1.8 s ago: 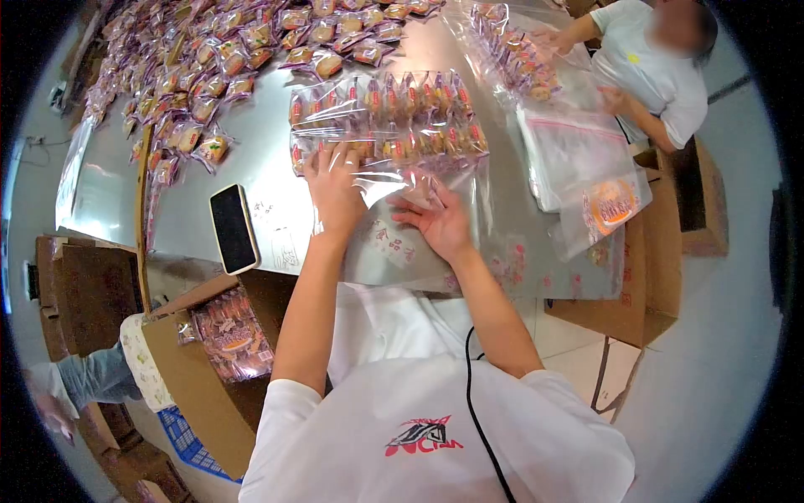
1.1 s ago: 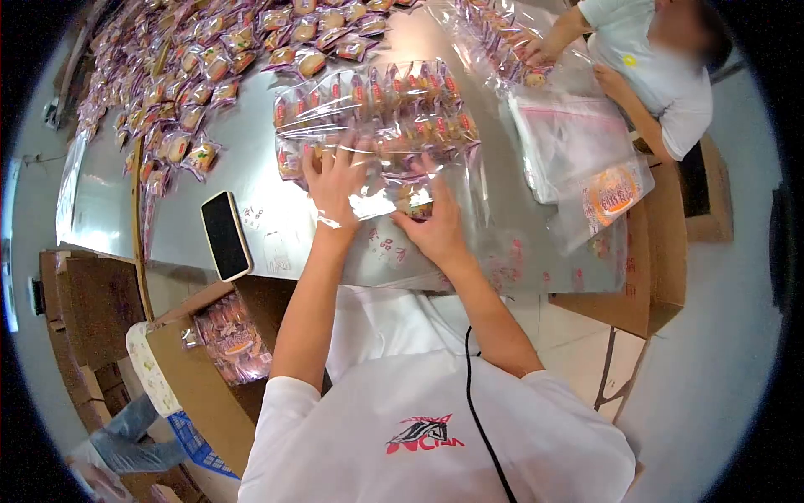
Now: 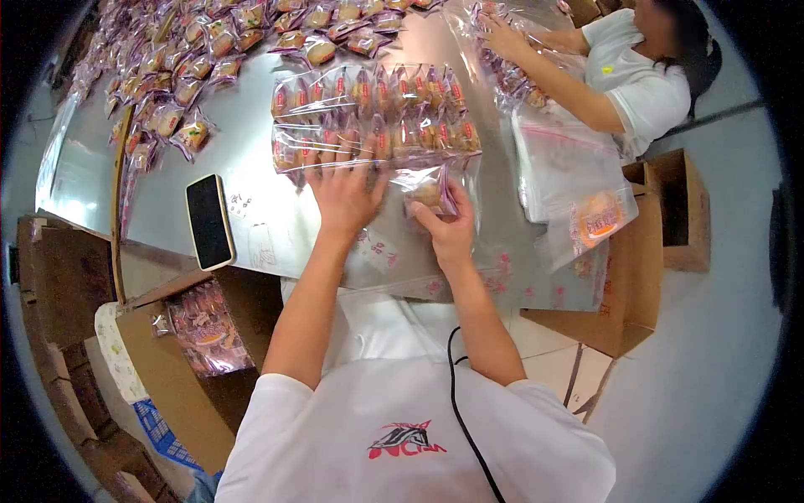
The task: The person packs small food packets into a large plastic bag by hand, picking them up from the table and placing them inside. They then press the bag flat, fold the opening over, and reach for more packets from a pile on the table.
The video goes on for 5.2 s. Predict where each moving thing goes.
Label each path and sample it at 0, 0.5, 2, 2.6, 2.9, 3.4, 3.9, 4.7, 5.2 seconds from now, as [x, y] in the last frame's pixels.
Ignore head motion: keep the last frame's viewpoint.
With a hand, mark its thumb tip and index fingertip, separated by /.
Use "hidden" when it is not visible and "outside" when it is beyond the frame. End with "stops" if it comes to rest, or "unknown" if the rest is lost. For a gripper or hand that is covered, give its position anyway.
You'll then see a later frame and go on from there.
purple-edged snack packet: [427, 191] [416, 179] [395, 138] hidden hidden hidden hidden hidden hidden
left hand: [381, 171]/[372, 136] [376, 173]/[371, 146] [364, 159]/[358, 135] [382, 165]/[377, 129] [385, 159]/[382, 124] [383, 156]/[376, 122] [385, 177]/[379, 143] [370, 193]/[368, 151] [331, 283]/[308, 271]
right hand: [413, 204]/[428, 175] [408, 202]/[432, 173] [382, 160]/[380, 128] [399, 158]/[383, 131] [406, 155]/[406, 126] [406, 148]/[403, 125] [401, 182]/[405, 144] [402, 169]/[396, 139] [372, 188]/[362, 159]

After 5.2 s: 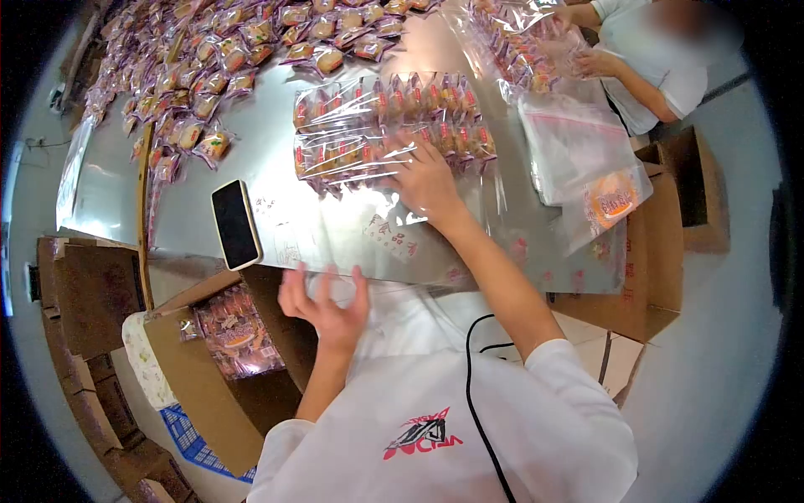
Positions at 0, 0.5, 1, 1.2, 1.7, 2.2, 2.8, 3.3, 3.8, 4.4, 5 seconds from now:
large clear plastic bag of snack packets: [397, 174] [400, 175] [402, 174] [404, 178] [401, 174] [387, 182] [382, 188] [380, 193] [389, 185] [380, 181] [384, 176]
left hand: [354, 271]/[331, 258] [338, 266]/[330, 253] [359, 275]/[351, 262] [367, 275]/[360, 263] [362, 276]/[354, 265] [333, 282]/[329, 273] [313, 294]/[311, 284] [413, 313]/[413, 284] [417, 188]/[405, 155] [382, 196]/[370, 156] [350, 188]/[347, 154]
right hand: [389, 182]/[376, 154] [386, 183]/[370, 152] [366, 187]/[345, 162] [352, 198]/[323, 176] [329, 209]/[312, 174] [308, 209]/[298, 175] [378, 181]/[372, 159] [403, 195]/[395, 159] [427, 183]/[420, 155] [418, 215]/[416, 183] [418, 223]/[408, 199]

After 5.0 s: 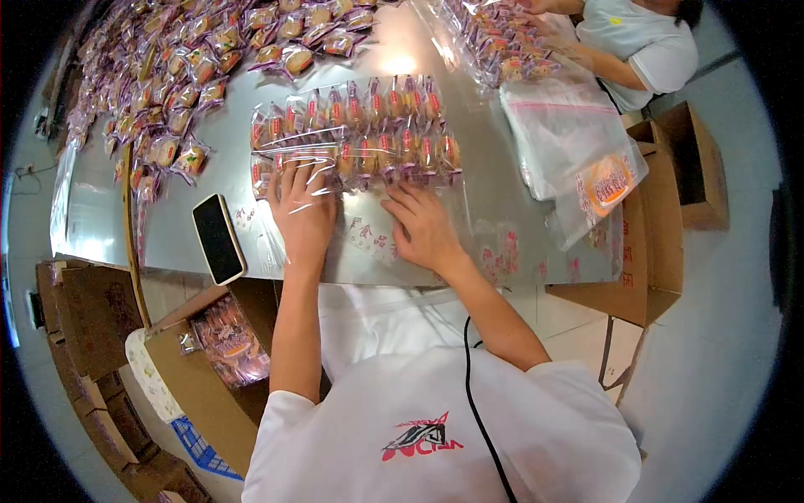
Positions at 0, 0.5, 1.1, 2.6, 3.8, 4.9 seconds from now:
large clear plastic bag of snack packets: [359, 179] [364, 181] [372, 183] [402, 190] [400, 191] [391, 190]
left hand: [326, 193]/[319, 160] [426, 186]/[426, 147] [434, 168]/[441, 138] [476, 215]/[485, 200] [399, 250]/[391, 227] [389, 220]/[373, 185]
right hand: [399, 224]/[387, 200] [467, 251]/[476, 234] [483, 240]/[480, 229] [476, 279]/[473, 259] [417, 183]/[394, 156] [423, 191]/[417, 151]

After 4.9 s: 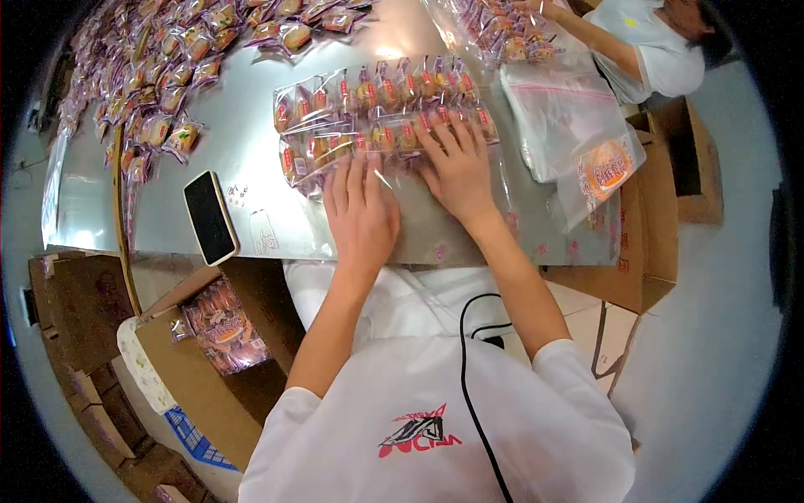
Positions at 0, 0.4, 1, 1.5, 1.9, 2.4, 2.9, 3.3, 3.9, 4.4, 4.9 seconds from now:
large clear plastic bag of snack packets: [389, 166] [388, 160] [387, 161] [387, 163] [390, 162] [390, 154] [384, 149] stops
black smartphone in a pale case: [211, 218] [211, 218] [211, 218] [211, 218] [211, 218] [211, 218] [209, 217] [198, 202] stops
bunch of purple-edged snack packets: hidden hidden hidden hidden hidden hidden hidden hidden [269, 46] [261, 28] [242, 35]
left hand: [388, 193]/[373, 157] [383, 190]/[374, 167] [404, 164]/[395, 136] [396, 166]/[390, 137] [385, 236]/[370, 214] [394, 238]/[376, 209] [229, 219]/[203, 205] [236, 194]/[227, 174] [258, 183]/[255, 170] stops
right hand: [423, 166]/[419, 124] [427, 152]/[415, 126] [427, 158]/[419, 131] [427, 154]/[419, 132] [402, 191]/[397, 166] [361, 171]/[349, 154] [403, 233]/[391, 236] [338, 73]/[333, 38] [269, 71]/[258, 22] [269, 42]/[250, 17] [253, 45]/[240, 18]

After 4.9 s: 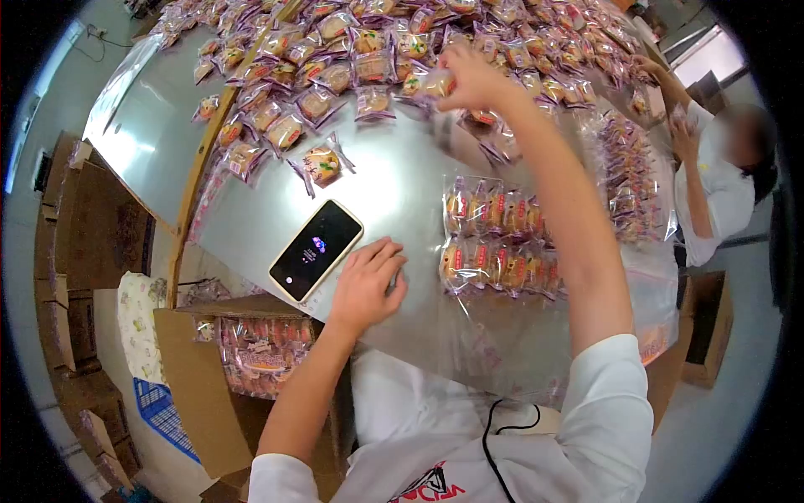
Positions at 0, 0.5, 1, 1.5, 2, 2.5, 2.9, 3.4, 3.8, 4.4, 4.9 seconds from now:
snack packet with green and red topping: [322, 163] [322, 163] [322, 163] [322, 163] [324, 170] [362, 147] [404, 111] stops
bunch of purple-edged snack packets: [435, 86] [396, 76] [388, 66] [392, 73] [323, 146] [323, 131] [318, 119] [298, 139] [295, 160] [261, 174] [245, 198]
right hand: [442, 106]/[439, 62] [400, 95]/[400, 56] [387, 88]/[392, 40] [400, 92]/[394, 53] [339, 173]/[307, 118] [337, 159]/[322, 130] [305, 131]/[290, 101] [289, 148]/[277, 106] [300, 178]/[285, 129] [280, 181]/[260, 146] [258, 223]/[236, 203]

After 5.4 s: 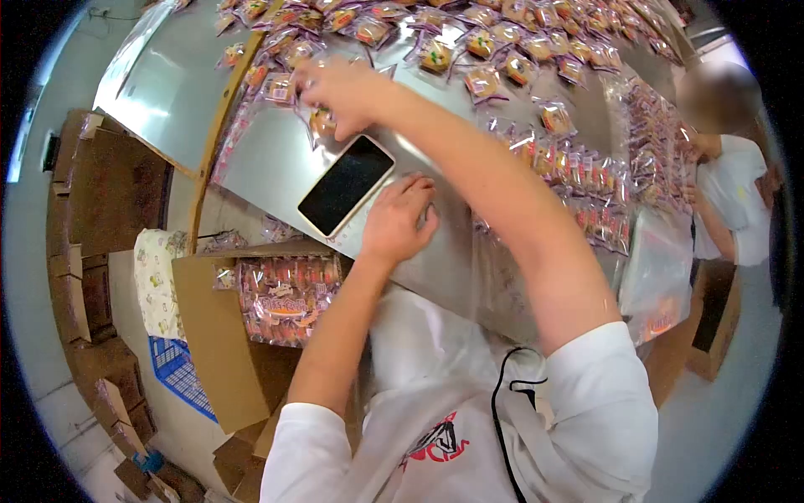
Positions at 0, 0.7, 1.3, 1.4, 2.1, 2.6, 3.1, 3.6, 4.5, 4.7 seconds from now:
large clear plastic bag of snack packets: [550, 233] [550, 233] [549, 241] [548, 241] [536, 233] [529, 227] stops
bunch of purple-edged snack packets: [322, 111] [593, 358] [521, 331] [524, 319] [551, 327] [541, 307] [553, 295] [541, 303] [531, 289] [529, 280]
left hand: [429, 209]/[431, 193] [421, 224]/[425, 220] [495, 301]/[506, 301] [490, 305]/[492, 308] [527, 348]/[524, 312] [518, 298]/[479, 271] [497, 288]/[474, 273] [484, 303]/[462, 276] [480, 309]/[467, 280] [479, 308]/[465, 280]
right hand: [343, 129]/[313, 105] [568, 390]/[588, 370] [503, 379]/[504, 371] [510, 365]/[508, 353] [542, 356]/[548, 348] [542, 336]/[536, 307] [544, 308]/[555, 283] [523, 322]/[527, 288] [513, 313]/[519, 292] [502, 304]/[517, 285]

